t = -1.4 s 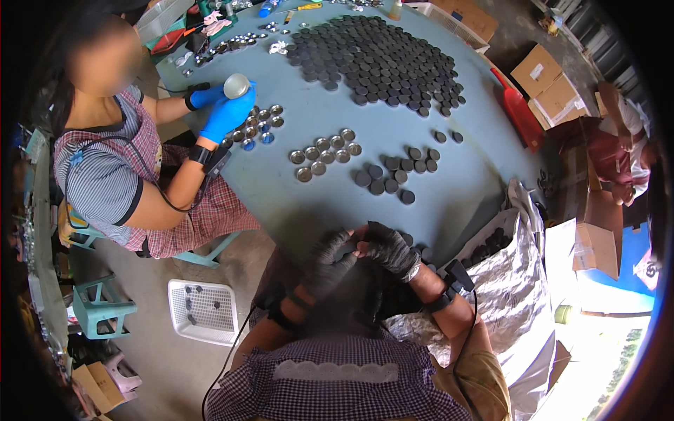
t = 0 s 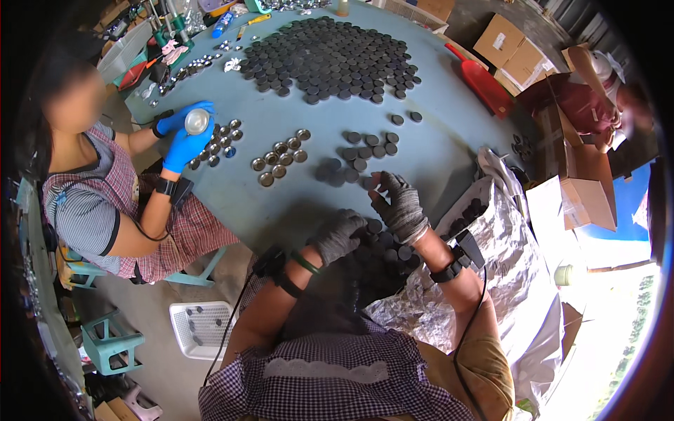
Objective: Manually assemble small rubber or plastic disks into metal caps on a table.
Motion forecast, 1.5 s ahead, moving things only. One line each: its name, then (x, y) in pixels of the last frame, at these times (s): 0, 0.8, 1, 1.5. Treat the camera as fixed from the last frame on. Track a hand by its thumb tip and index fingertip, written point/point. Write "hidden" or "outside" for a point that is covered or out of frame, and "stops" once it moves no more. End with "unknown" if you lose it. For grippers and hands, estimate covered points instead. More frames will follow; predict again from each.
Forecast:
dark round cap: hidden (321, 216) (315, 201) (316, 156)
left hand: (356, 239)/(366, 224) (324, 230)/(316, 210) (313, 222)/(302, 204) (310, 221)/(302, 206)
right hand: (371, 194)/(374, 176) (329, 218)/(324, 207) (313, 203)/(315, 195) (316, 163)/(318, 155)

